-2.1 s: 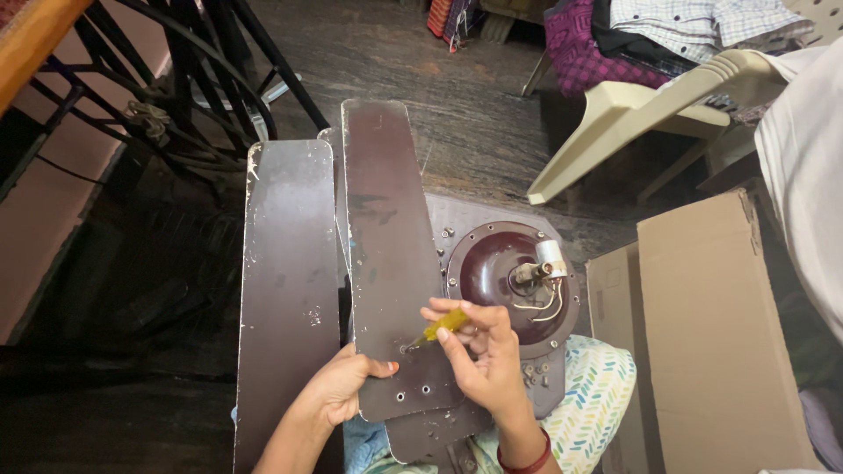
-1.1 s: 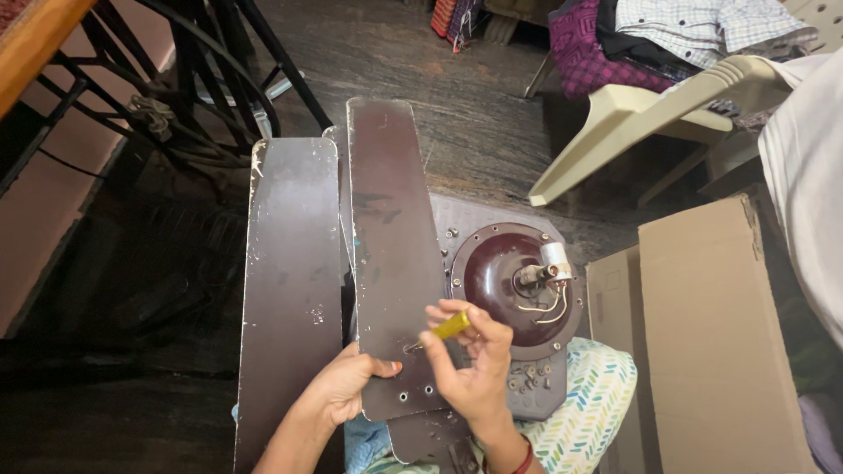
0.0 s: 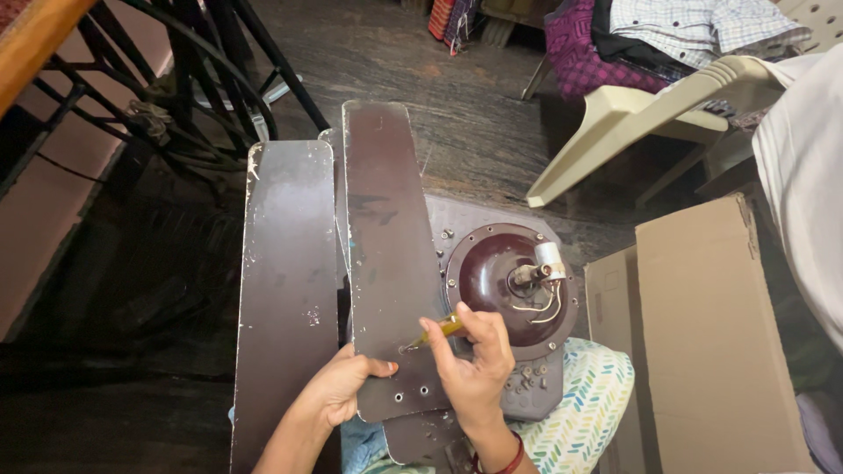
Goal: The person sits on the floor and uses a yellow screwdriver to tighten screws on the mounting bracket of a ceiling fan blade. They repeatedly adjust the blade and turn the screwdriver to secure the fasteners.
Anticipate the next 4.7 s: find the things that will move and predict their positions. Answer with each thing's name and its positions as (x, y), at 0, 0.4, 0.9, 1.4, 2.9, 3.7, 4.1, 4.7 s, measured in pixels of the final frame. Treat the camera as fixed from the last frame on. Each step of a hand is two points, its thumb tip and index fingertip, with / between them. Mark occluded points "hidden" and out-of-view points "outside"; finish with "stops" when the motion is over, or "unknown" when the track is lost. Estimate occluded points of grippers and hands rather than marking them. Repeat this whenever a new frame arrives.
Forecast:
right hand: (429, 325)/(459, 301) (435, 333)/(455, 297) (428, 322)/(465, 299) (446, 325)/(464, 300) (439, 318)/(465, 297) (426, 324)/(457, 300) (436, 331)/(447, 305) (417, 331)/(443, 307)

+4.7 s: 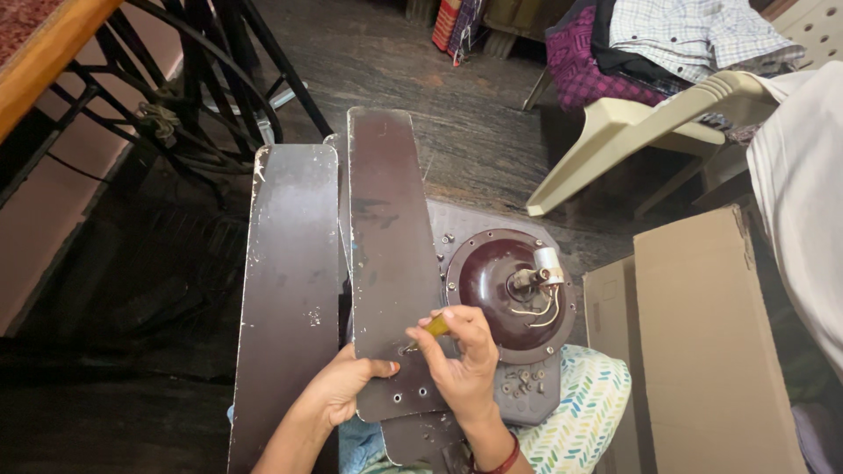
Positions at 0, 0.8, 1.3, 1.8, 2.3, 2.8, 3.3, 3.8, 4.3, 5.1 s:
right hand: (418, 334)/(444, 310) (434, 319)/(462, 302) (442, 324)/(457, 295) (433, 325)/(456, 306) (448, 328)/(463, 302) (429, 332)/(450, 306) (442, 336)/(455, 306) (434, 332)/(456, 309) (450, 337)/(457, 304) (443, 327)/(470, 304)

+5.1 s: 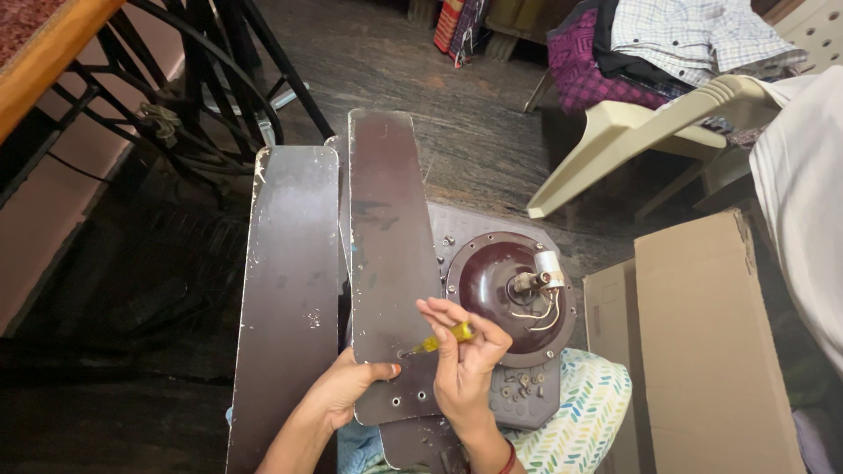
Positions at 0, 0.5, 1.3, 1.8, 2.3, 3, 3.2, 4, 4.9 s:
yellow screwdriver: (444, 338) (433, 330) (431, 324) (425, 338) (437, 330) (437, 329) (432, 325) (433, 328) (439, 328)
right hand: (442, 329)/(469, 305) (433, 333)/(447, 303) (423, 335)/(446, 304) (433, 347)/(435, 316) (436, 330)/(451, 307) (430, 330)/(450, 303) (440, 326)/(449, 301) (442, 327)/(447, 301) (437, 329)/(456, 298)

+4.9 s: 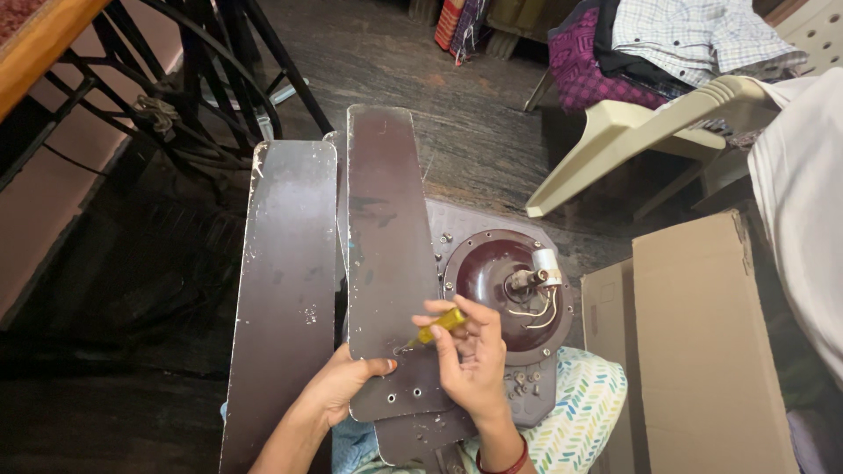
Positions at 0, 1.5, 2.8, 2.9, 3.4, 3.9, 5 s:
yellow screwdriver: (440, 327) (411, 357) (418, 349) (427, 347) (414, 351) (406, 355) (437, 344)
right hand: (438, 328)/(457, 297) (400, 362)/(406, 354) (396, 349)/(418, 353) (407, 344)/(423, 347) (389, 352)/(419, 356) (391, 353)/(411, 353) (415, 339)/(429, 341)

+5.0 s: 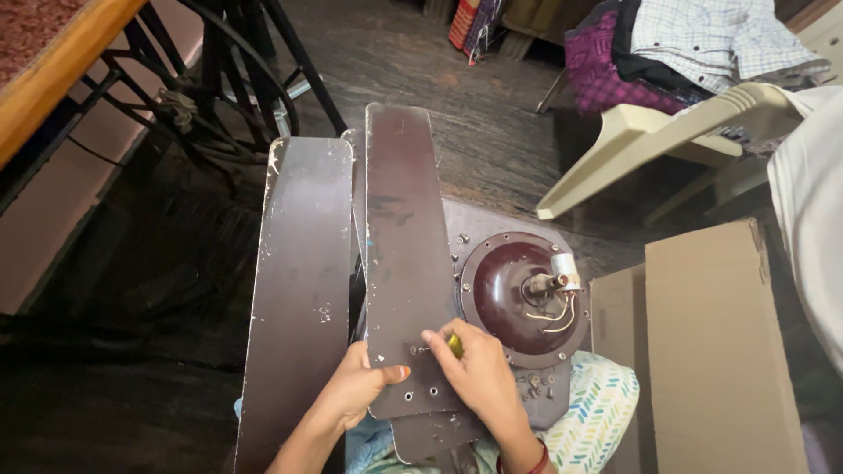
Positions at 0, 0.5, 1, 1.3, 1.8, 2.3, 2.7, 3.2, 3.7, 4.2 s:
yellow screwdriver: (452, 344) (444, 357) (431, 358) (426, 362) (431, 366) (422, 361) (429, 367) (434, 360) (440, 361) (499, 378)
left hand: (408, 370)/(413, 354) (409, 371)/(412, 356) (409, 373)/(412, 357) (407, 374)/(411, 356) (407, 373)/(411, 356) (406, 371)/(409, 356) (405, 371)/(409, 355) (406, 370)/(410, 355) (407, 369)/(411, 355) (395, 365)/(391, 323)
right hand: (431, 338)/(444, 340) (422, 352)/(427, 346) (416, 354)/(424, 350) (424, 364)/(420, 349) (416, 361)/(422, 347) (419, 361)/(418, 350) (425, 363)/(419, 347) (414, 353)/(419, 349) (419, 356)/(427, 345) (476, 358)/(481, 357)

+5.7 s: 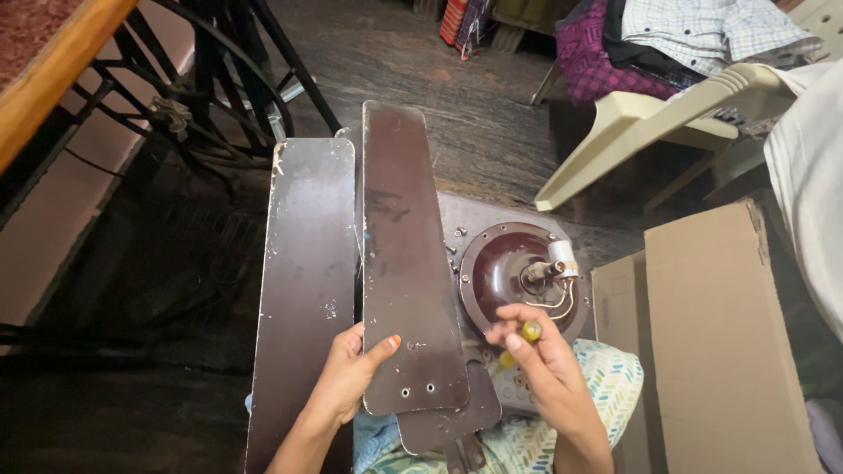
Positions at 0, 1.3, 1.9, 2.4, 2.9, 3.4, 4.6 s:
yellow screwdriver: (520, 342) (481, 359) (458, 373) (446, 354) (457, 351) (494, 378) (468, 359)
brown fan blade with dark smudges: (407, 257) (405, 234) (279, 218) (301, 291) (302, 305) (306, 304) (307, 278)
brown fan blade with white scratch: (448, 424) (448, 424) (448, 424) (448, 424) (448, 424) (448, 424) (445, 255)
left hand: (395, 340)/(402, 325) (369, 333)/(379, 310) (269, 355)/(276, 328) (276, 413)/(281, 383) (291, 409)/(264, 411) (304, 398)/(256, 416) (385, 251)/(383, 237)
right hand: (517, 342)/(506, 323) (458, 381)/(461, 330) (432, 379)/(430, 354) (422, 365)/(431, 331) (437, 353)/(451, 326) (471, 376)/(493, 351) (458, 353)/(470, 335)

